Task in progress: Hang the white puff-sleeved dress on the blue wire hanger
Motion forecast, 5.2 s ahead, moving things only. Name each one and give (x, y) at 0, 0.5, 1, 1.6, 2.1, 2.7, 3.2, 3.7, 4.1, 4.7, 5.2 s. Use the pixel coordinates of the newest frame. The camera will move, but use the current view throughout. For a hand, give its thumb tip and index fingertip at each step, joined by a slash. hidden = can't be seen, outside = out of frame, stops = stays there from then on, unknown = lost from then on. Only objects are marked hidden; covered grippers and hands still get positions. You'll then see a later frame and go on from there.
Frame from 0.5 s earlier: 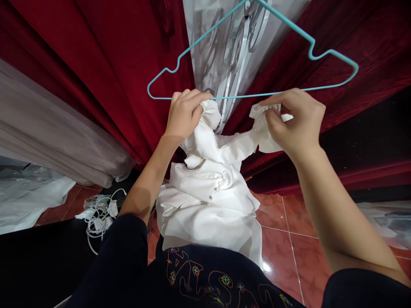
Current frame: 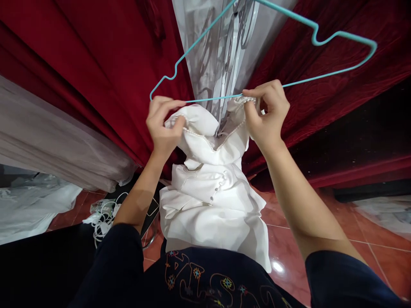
blue wire hanger: (238, 96) (235, 97) (238, 97) (234, 97) (242, 97) (239, 96) (232, 98) (228, 99) (212, 100) stops
left hand: (182, 107)/(184, 105) (153, 67)/(145, 76) (190, 81)/(180, 59) (204, 102)/(210, 103) (194, 104)/(204, 107) (191, 104)/(201, 106) (193, 102)/(201, 106) (192, 103)/(201, 105) (181, 95)/(194, 97) (126, 86)/(134, 86) (189, 102)/(199, 92)
right hand: (247, 99)/(239, 99) (245, 101)/(238, 99) (247, 102)/(240, 99) (247, 109)/(237, 98) unknown

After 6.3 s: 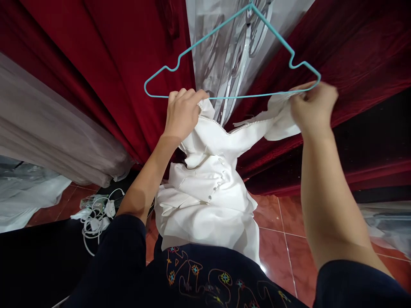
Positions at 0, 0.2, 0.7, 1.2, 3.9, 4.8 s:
blue wire hanger: (232, 98) (234, 96) (230, 103) (231, 103) (231, 101) (220, 101)
left hand: (193, 104)/(207, 102) (196, 104)/(210, 102) (204, 111)/(216, 102) (150, 89)/(141, 96) (207, 103)/(221, 105) unknown
right hand: (292, 94)/(286, 94) (255, 121)/(246, 121) (253, 105)/(244, 112) (249, 103)/(247, 111) (300, 74)/(298, 64) (228, 109)/(219, 104)

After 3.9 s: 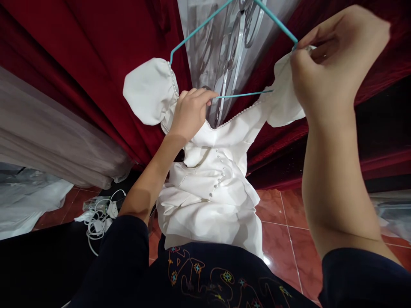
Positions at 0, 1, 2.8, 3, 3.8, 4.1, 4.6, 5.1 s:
blue wire hanger: (228, 96) (216, 96) (231, 94) (229, 95) (233, 98) stops
right hand: (298, 62)/(297, 52) (224, 104)/(215, 99) (340, 50)/(335, 52) unknown

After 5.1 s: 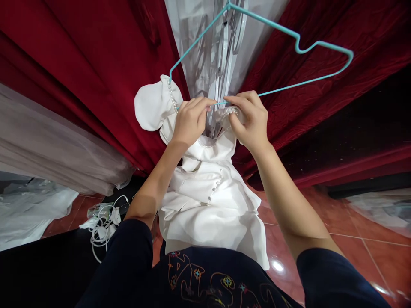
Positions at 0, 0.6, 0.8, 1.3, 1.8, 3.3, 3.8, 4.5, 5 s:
blue wire hanger: (222, 103) (230, 100) (227, 101) (220, 102) (207, 103) (226, 99) stops
left hand: (205, 107)/(216, 108) (199, 108)/(213, 108) (196, 108)/(210, 107) (194, 109)/(206, 109) (173, 78)/(175, 63) (192, 106)/(198, 106) (187, 104)/(192, 106) (189, 108)/(199, 105) (156, 117)/(154, 121)
right hand: (232, 113)/(225, 101) (337, 64)/(338, 57) (341, 62)/(346, 44) (239, 85)/(235, 78) (215, 109)/(211, 106) (272, 83)/(291, 46) (336, 60)/(335, 50) (236, 101)/(230, 100) (236, 101)/(231, 101)

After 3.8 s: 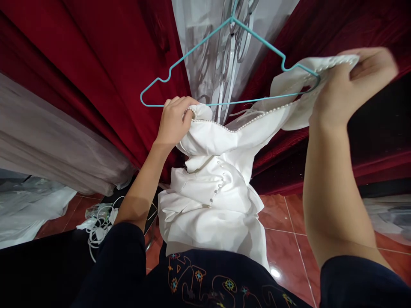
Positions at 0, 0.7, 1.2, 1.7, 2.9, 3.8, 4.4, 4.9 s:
blue wire hanger: (229, 103) (227, 104) (230, 105) (231, 106) (230, 105) (211, 109) (216, 107) (210, 107)
left hand: (192, 106)/(197, 108) (195, 110)/(204, 108) (161, 118)/(159, 122) (172, 58)/(162, 61) (200, 110)/(216, 112) (186, 97)/(194, 79) (137, 101)/(149, 94) (174, 131)/(182, 129)
right hand: (334, 72)/(333, 62) (241, 106)/(234, 104) (241, 105)/(236, 105) (242, 108)/(236, 106) (312, 46)/(316, 43) (222, 117)/(212, 111) (229, 115)/(218, 109) (222, 115)/(211, 110)

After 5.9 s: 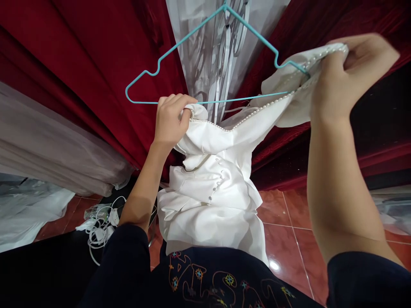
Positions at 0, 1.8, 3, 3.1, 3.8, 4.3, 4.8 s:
blue wire hanger: (218, 101) (226, 105) (226, 104) (223, 103) (214, 108) (218, 105) (213, 104)
left hand: (192, 106)/(196, 108) (166, 64)/(165, 57) (198, 109)/(213, 111) (197, 110)/(211, 110) (202, 106)/(210, 109) (138, 67)/(148, 76) (177, 129)/(187, 128)
right hand: (326, 60)/(318, 55) (237, 107)/(228, 106) (298, 54)/(321, 6) (289, 54)/(306, 5) (221, 114)/(217, 110) (228, 105)/(230, 111) (222, 104)/(224, 109)

